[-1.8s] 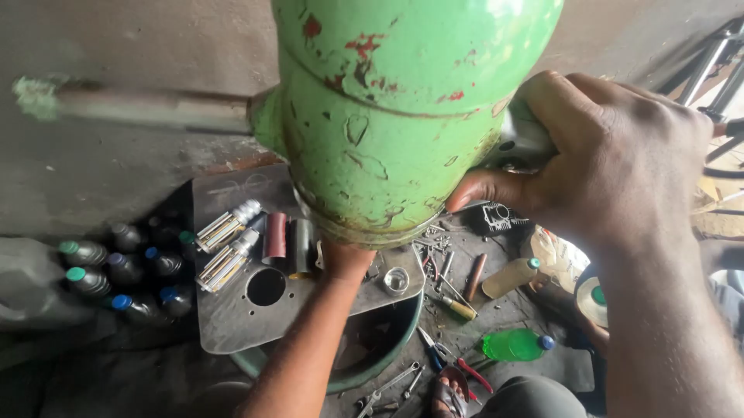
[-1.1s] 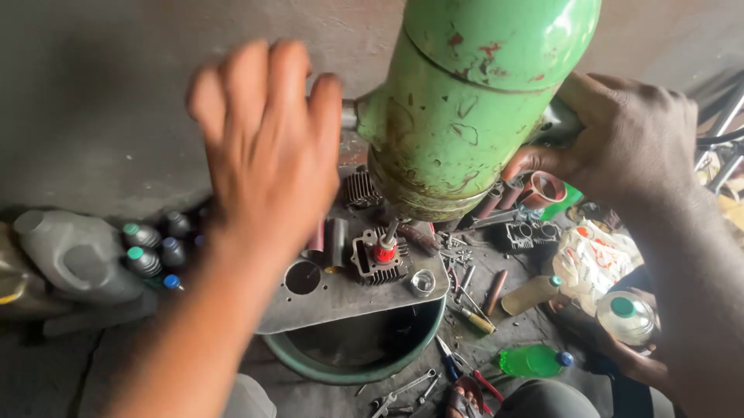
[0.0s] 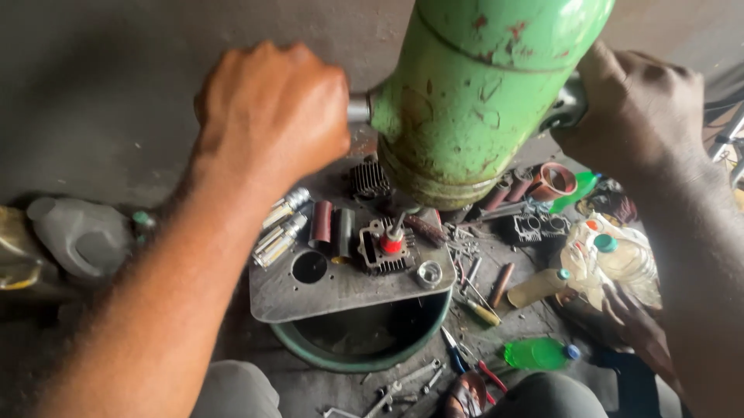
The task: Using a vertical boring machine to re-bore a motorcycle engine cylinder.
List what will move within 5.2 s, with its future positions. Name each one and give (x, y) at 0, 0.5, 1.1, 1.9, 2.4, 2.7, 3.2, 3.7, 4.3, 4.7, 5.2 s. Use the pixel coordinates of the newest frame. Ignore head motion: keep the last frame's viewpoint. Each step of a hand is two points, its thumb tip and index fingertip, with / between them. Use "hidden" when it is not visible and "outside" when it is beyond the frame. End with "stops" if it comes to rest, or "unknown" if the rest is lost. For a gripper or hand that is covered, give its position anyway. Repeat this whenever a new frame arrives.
green boring machine with side handles: (477, 93) (471, 93) (467, 104) (458, 122) (458, 108) (464, 98) (478, 82) (483, 78) (465, 95) (464, 108) (455, 121)
left hand: (297, 107)/(295, 119) (319, 119)/(314, 114) (324, 137)/(316, 132) (324, 158)/(316, 149) (309, 145)/(305, 149) (316, 141)/(306, 140) (315, 124)/(303, 127) (307, 112)/(297, 116) (317, 129)/(302, 118) (316, 136)/(308, 135) (316, 151)/(310, 147)
right hand: (563, 100)/(582, 60) (555, 95)/(578, 82) (543, 113)/(560, 94) (537, 146)/(540, 107) (539, 122)/(549, 99) (543, 110)/(558, 90) (551, 99)/(573, 62) (554, 91)/(598, 69) (547, 112)/(569, 91) (547, 124)/(563, 100) (535, 124)/(553, 116)

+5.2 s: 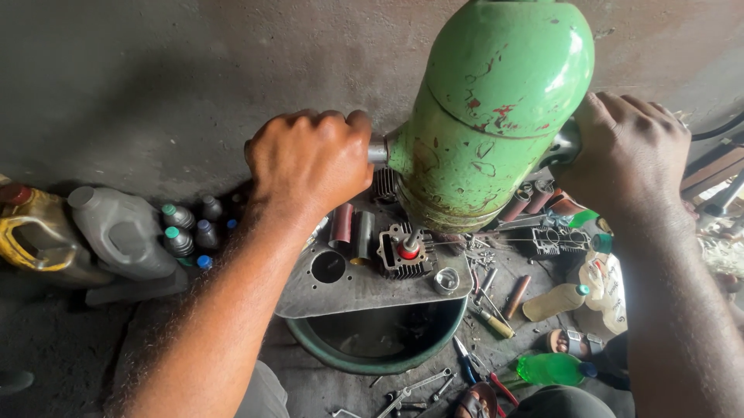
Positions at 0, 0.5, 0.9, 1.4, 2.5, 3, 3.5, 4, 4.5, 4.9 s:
green boring machine with side handles: (486, 125) (481, 136) (479, 138) (496, 116) (513, 94) (490, 113) (484, 130) (480, 144) (492, 136) (511, 121)
left hand: (348, 148)/(343, 144) (342, 154)/(340, 156) (344, 159)/(340, 155) (348, 141)/(340, 148) (343, 109)/(348, 119) (350, 128)/(346, 125) (340, 146)/(344, 146) (342, 155)/(348, 160) (343, 155)/(340, 162) (355, 135)/(353, 146)
right hand: (565, 132)/(583, 125) (556, 147)/(571, 128) (556, 150)/(565, 138) (573, 132)/(583, 111) (585, 107)/(615, 95) (576, 134)/(592, 109) (570, 153)/(579, 129) (557, 167)/(569, 144) (575, 153)/(578, 149) (567, 129)/(596, 116)

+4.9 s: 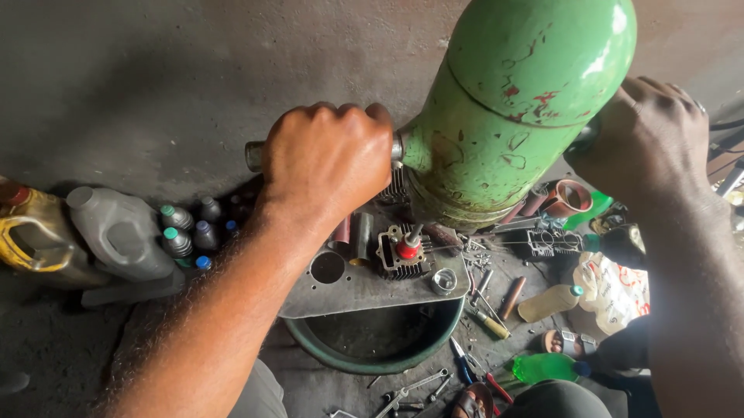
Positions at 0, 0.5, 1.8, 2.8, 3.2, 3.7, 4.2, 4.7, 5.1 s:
green boring machine with side handles: (511, 116) (520, 93) (490, 119) (485, 137) (502, 114) (515, 90) (503, 100) (486, 120) (479, 134)
left hand: (360, 129)/(357, 140) (383, 133)/(356, 125) (348, 129)/(348, 129) (338, 155)/(338, 160) (353, 136)/(349, 142) (366, 127)/(350, 120) (352, 115)/(350, 112) (345, 132)/(345, 128) (341, 154)/(344, 151)
right hand: (566, 125)/(594, 112) (573, 107)/(617, 90) (569, 130)/(590, 125) (558, 151)/(563, 141) (571, 132)/(583, 110) (569, 105)/(612, 89) (583, 123)/(611, 107) (571, 136)/(586, 127) (560, 156)/(568, 130)

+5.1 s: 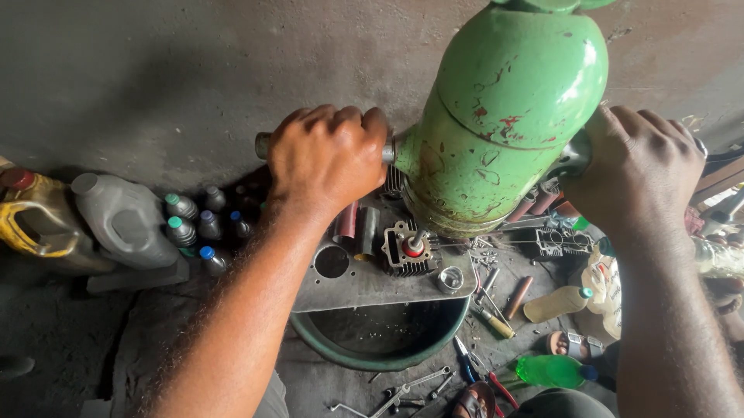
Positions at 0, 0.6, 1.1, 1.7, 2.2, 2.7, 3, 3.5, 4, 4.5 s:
green boring machine with side handles: (495, 128) (506, 130) (536, 105) (548, 91) (511, 104) (497, 131) (496, 145) (517, 118) (523, 93) (506, 105)
left hand: (354, 144)/(358, 141) (355, 145)/(352, 148) (383, 127)/(368, 126) (377, 103)/(363, 100) (369, 117)/(354, 110) (356, 144)/(352, 133) (361, 156)/(358, 151) (360, 126)/(352, 134) (376, 124)/(362, 111) (369, 125)/(357, 107)
right hand: (577, 152)/(587, 126) (574, 142)/(587, 144) (586, 111)/(617, 96) (599, 106)/(636, 88) (597, 129)/(616, 123) (576, 153)/(590, 127) (564, 146)/(585, 152) (597, 130)/(608, 127) (608, 138)/(624, 101) (597, 132)/(614, 110)

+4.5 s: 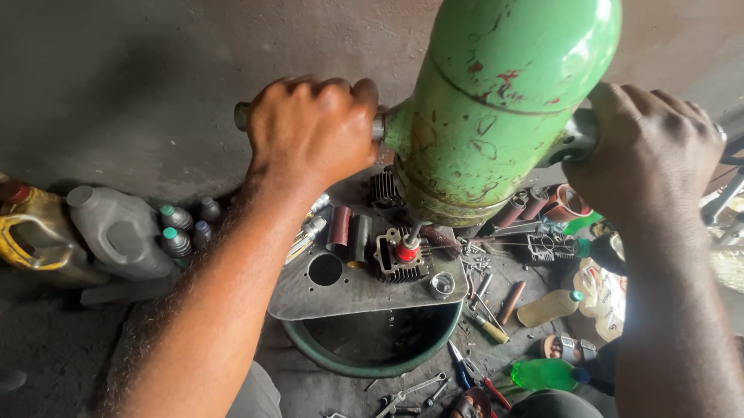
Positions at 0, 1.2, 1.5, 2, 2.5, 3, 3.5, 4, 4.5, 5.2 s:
green boring machine with side handles: (491, 107) (509, 142) (516, 120) (530, 107) (524, 102) (488, 108) (529, 84) (493, 78) stops
red cylindrical honing tool: (407, 251) (412, 249) (407, 250) (409, 247) (411, 245) (411, 249) (418, 242) (423, 237) (427, 234) (362, 283)
clear ribbed plastic bottle with green cap: hidden hidden hidden hidden hidden hidden (476, 184) (476, 184) (476, 184) (559, 187)
left hand: (359, 129)/(347, 112) (383, 176)/(374, 175) (379, 150)/(372, 158) (401, 144)/(372, 154) (380, 139)/(373, 150) (396, 77)/(385, 77) (443, 102)/(451, 26) (420, 259)/(413, 238) (421, 251)/(419, 222) (349, 295)/(362, 256)
right hand: (580, 132)/(595, 110) (541, 137)/(560, 117) (563, 115)/(571, 96) (553, 124)/(577, 85) (550, 120)/(579, 88) (535, 220)/(594, 143) (423, 250)/(413, 236) (441, 258)/(448, 250) (482, 186)/(502, 153) (538, 206)/(566, 185)

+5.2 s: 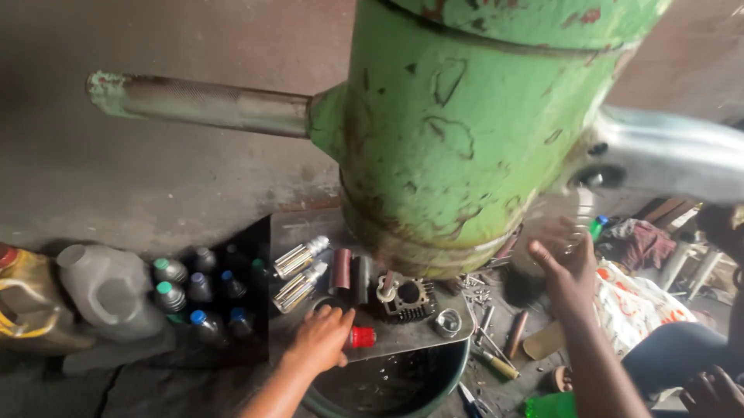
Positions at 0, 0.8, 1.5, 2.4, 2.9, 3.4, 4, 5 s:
red cylindrical honing tool: (356, 338) (311, 344) stops
clear ribbed plastic bottle with green cap: (556, 225) (532, 386) (558, 339) (555, 338) (564, 361) (579, 373) (574, 345) (552, 344)
small silver piston: (448, 322) (448, 322) (448, 322) (448, 322) (435, 319) (416, 308) (417, 293) hidden
left hand: (340, 357)/(352, 310) (416, 360)/(392, 299) (441, 316)/(421, 272) (394, 289)/(392, 294) (427, 317)/(430, 309) (415, 324)/(420, 292) (422, 312)/(417, 281) (415, 292)/(400, 276)
right hand: (537, 244)/(563, 219) (497, 365)/(489, 340) (520, 322)/(510, 310) (515, 331)/(509, 310) (518, 351)/(515, 315) (527, 348)/(517, 327) (528, 334)/(515, 310) (518, 330)/(507, 315)

